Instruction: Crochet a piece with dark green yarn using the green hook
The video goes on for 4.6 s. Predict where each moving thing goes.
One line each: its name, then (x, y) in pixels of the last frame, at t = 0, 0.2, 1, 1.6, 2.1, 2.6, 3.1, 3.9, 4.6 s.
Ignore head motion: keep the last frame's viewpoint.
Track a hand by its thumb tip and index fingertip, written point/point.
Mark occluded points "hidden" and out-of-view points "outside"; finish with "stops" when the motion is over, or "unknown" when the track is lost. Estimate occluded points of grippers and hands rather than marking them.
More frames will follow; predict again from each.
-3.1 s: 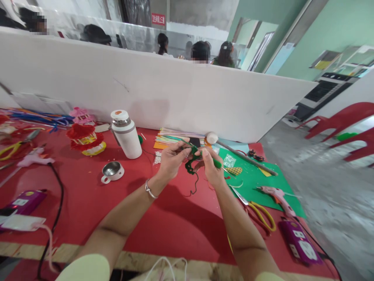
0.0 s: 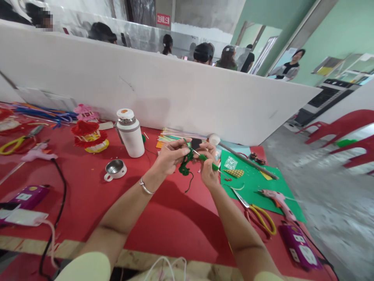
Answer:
green crochet hook: (209, 162) (208, 161) (211, 161) (204, 166) (202, 165) (203, 167) (204, 169) (207, 162) (212, 163)
dark green yarn crochet piece: (186, 162) (187, 163) (189, 166) (191, 164) (189, 162) (181, 164) (177, 166) (190, 159) (195, 158)
left hand: (191, 150)/(191, 141) (192, 151)/(192, 142) (195, 154)/(195, 142) (191, 152)/(192, 142) (192, 151)/(192, 142) (186, 155)/(192, 147) (183, 155)/(188, 149) (190, 152)/(191, 149) (193, 154)/(194, 151)
right hand: (208, 158)/(192, 159) (206, 155)/(193, 159) (205, 154)/(195, 161) (200, 164)/(193, 158) (197, 163)/(191, 157) (194, 169)/(190, 158) (195, 168)/(191, 161) (198, 155)/(188, 157) (204, 153)/(196, 161)

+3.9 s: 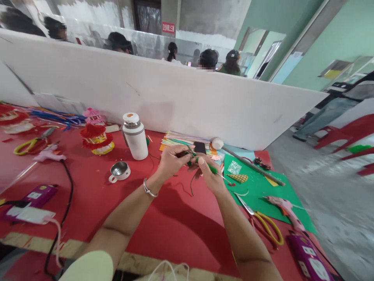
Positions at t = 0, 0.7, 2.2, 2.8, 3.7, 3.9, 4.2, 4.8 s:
dark green yarn crochet piece: (192, 162) (198, 161) (190, 165) (191, 165) (187, 167) (186, 171) (185, 170) (188, 159)
left hand: (192, 156)/(194, 153) (196, 158)/(197, 155) (195, 157)/(195, 145) (195, 157)/(196, 145) (191, 161)/(194, 155) (191, 164)/(194, 159) (191, 163)/(192, 162) (189, 157)/(188, 158)
right hand: (200, 159)/(191, 161) (207, 158)/(199, 164) (209, 158)/(198, 161) (208, 156)/(198, 161) (207, 154)/(196, 162) (203, 159)/(198, 168) (203, 160)/(197, 168) (196, 161)/(191, 166)

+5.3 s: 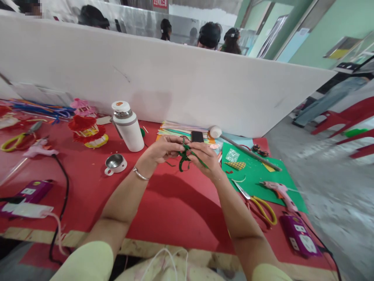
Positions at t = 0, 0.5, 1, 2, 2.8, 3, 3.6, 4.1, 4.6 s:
green crochet hook: (200, 161) (208, 163) (210, 152) (205, 153) (203, 152) (205, 153) (205, 156) (207, 154) (197, 154)
dark green yarn crochet piece: (184, 155) (180, 166) (187, 160) (178, 152) (174, 143) (179, 147) (181, 145) (183, 148) (183, 143)
left hand: (186, 149)/(189, 144) (180, 157)/(184, 156) (190, 149)/(188, 149) (184, 143)/(185, 137) (183, 141)/(184, 134) (185, 139)/(185, 132) (180, 142)/(187, 137) (185, 138)/(184, 133) (185, 139)/(185, 134)
right hand: (190, 158)/(186, 153) (196, 161)/(187, 163) (201, 143)/(194, 157) (192, 146)/(186, 154) (191, 145)/(182, 147) (195, 144)/(184, 147) (194, 146)/(184, 150) (196, 143)/(186, 148) (193, 146)/(184, 149)

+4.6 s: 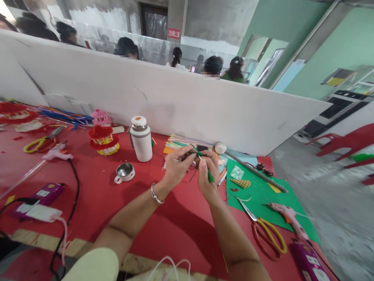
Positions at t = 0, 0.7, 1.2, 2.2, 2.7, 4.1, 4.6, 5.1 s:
green crochet hook: (207, 169) (209, 171) (211, 171) (209, 173) (207, 173) (216, 173) (212, 168) (218, 167)
dark green yarn crochet piece: (194, 158) (195, 162) (191, 162) (190, 164) (184, 165) (184, 171) (193, 160) (196, 160)
left hand: (197, 155)/(196, 150) (199, 154)/(196, 150) (195, 153)/(194, 149) (194, 154)/(193, 151) (190, 155)/(189, 152) (189, 167)/(192, 162) (191, 156)/(197, 151) (198, 156)/(200, 149)
right hand: (204, 162)/(195, 164) (206, 164)/(195, 164) (203, 168)/(195, 163) (200, 169)/(194, 162) (198, 170)/(192, 161) (205, 170)/(197, 174) (203, 161)/(194, 160) (209, 158)/(200, 160)

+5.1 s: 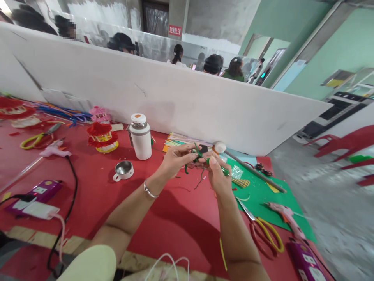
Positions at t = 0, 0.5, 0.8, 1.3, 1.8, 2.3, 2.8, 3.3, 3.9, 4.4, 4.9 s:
green crochet hook: (219, 166) (216, 167) (213, 167) (210, 170) (215, 172) (217, 173) (218, 175) (213, 165) (213, 167) (215, 165) (212, 165)
dark green yarn crochet piece: (196, 159) (194, 165) (195, 161) (194, 162) (185, 169) (187, 171) (183, 174) (186, 167) (197, 154) stops
left hand: (198, 155)/(200, 148) (199, 158)/(199, 149) (197, 154)/(196, 150) (195, 153)/(196, 147) (191, 158)/(194, 152) (196, 161)/(197, 155) (191, 163)/(195, 157) (197, 156)/(198, 152) (195, 154)/(201, 148) (195, 152)/(197, 146) (198, 151)/(191, 135)
right hand: (209, 157)/(200, 159) (209, 158)/(198, 165) (208, 158)/(197, 163) (206, 165)/(195, 163) (203, 170)/(196, 164) (205, 170)/(197, 165) (206, 173)/(200, 167) (205, 159)/(195, 159) (207, 156)/(199, 156) stops

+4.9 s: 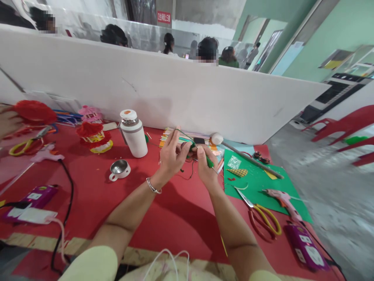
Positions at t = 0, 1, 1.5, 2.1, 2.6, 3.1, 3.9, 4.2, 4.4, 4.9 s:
green crochet hook: (206, 158) (208, 159) (213, 163) (197, 164) (201, 165) (206, 158) (202, 162) (206, 161) (207, 162) (211, 165)
dark green yarn crochet piece: (191, 151) (182, 161) (182, 161) (178, 156) (180, 154) (184, 159) (185, 155) (183, 158) (180, 159) (178, 162)
right hand: (199, 148)/(192, 150) (202, 154)/(192, 160) (201, 160)/(193, 165) (190, 161)/(186, 153) (191, 162)/(184, 157) (199, 151)/(192, 158) (197, 155)/(191, 154) (200, 153)/(192, 156) (196, 156)/(190, 156) (199, 159)/(191, 160)

